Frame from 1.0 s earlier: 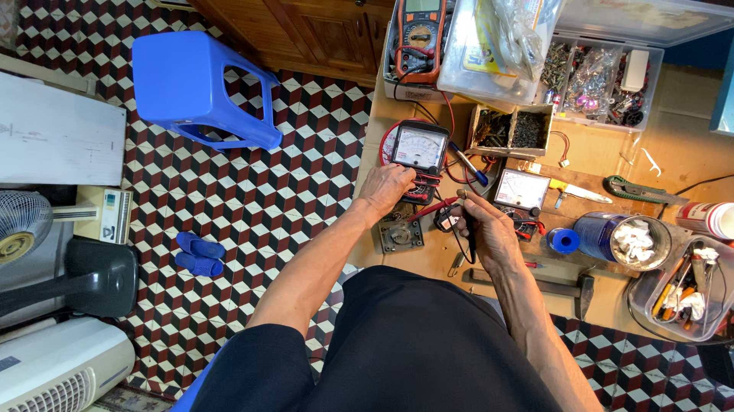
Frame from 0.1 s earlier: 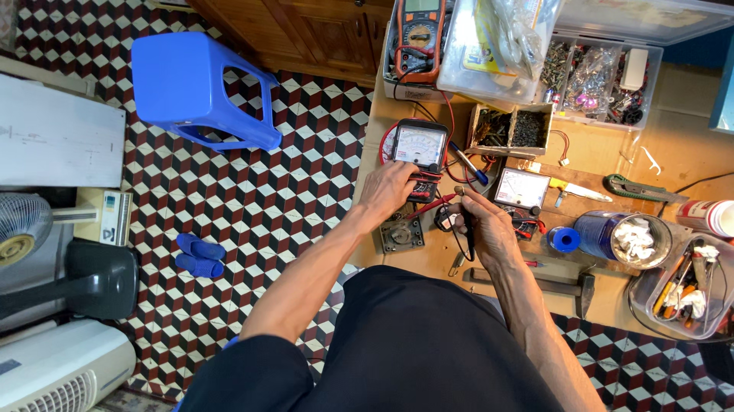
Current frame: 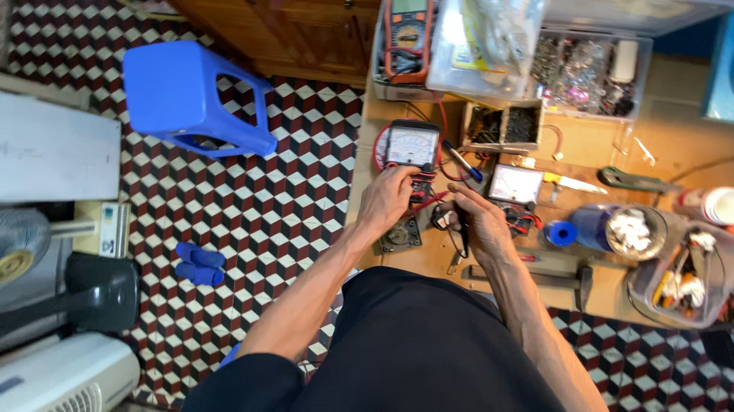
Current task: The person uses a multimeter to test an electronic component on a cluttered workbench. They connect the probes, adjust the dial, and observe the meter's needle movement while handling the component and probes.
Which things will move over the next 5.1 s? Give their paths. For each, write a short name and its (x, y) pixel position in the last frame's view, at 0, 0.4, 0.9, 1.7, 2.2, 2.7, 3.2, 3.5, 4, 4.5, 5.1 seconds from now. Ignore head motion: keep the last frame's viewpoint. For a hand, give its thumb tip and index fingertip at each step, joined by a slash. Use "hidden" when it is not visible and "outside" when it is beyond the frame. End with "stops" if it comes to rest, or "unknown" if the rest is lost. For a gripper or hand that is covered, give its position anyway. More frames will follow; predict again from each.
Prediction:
black analog multimeter: (513, 197) (513, 197) (513, 197) (525, 213) (675, 199) (671, 220) (647, 218) (654, 236) (618, 173) (641, 107) (527, 186)
clear compartment parts box with hinged lid: (587, 74) (587, 74) (587, 74) (587, 74) (587, 74) (587, 74) (587, 74) (587, 74) (587, 74) (587, 74) (583, 54)
red and black test probes: (445, 208) (417, 209) (382, 209) stops
thin red and black test leads: (528, 259) (528, 259) (528, 259) (528, 259) (528, 259) (605, 251) (643, 330) (697, 332) (619, 275) (600, 224) (582, 215)
left hand: (409, 185)/(414, 172) (405, 206)/(407, 189) (472, 220)/(462, 207) (520, 218)/(498, 206) (623, 226)/(594, 201) (621, 224)/(599, 209) (619, 227)/(588, 210) (632, 236)/(606, 219) (603, 176)/(576, 160) (614, 103)/(594, 102) (494, 188)/(497, 185)
right hand: (459, 195)/(450, 185) (413, 194)/(419, 170) (484, 279)/(480, 288) (552, 334)/(540, 327) (624, 234)/(609, 216) (664, 252)/(599, 256) (709, 349)/(686, 355) outside/(719, 354) (669, 293)/(634, 283) (636, 228)/(621, 222) (609, 24)/(618, 4)

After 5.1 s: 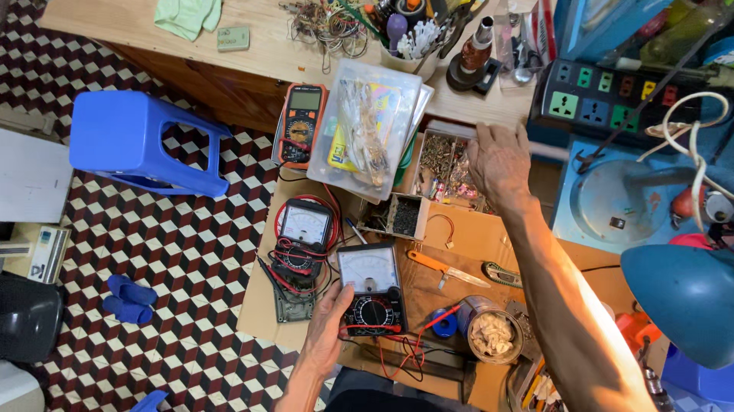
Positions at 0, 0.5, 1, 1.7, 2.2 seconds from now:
black analog multimeter: (372, 290) (381, 301) (386, 295) (367, 288) (366, 299)
clear compartment parts box with hinged lid: (456, 167) (473, 176) (468, 171) stops
left hand: (350, 285)/(364, 278) (358, 299)/(371, 290) (363, 295)/(375, 285) (349, 289)/(357, 280) (347, 298)/(355, 289)
right hand: (472, 148)/(480, 133) (454, 199)/(455, 197) (453, 199)/(452, 204) (395, 148)/(389, 156) (385, 162)/(388, 158)

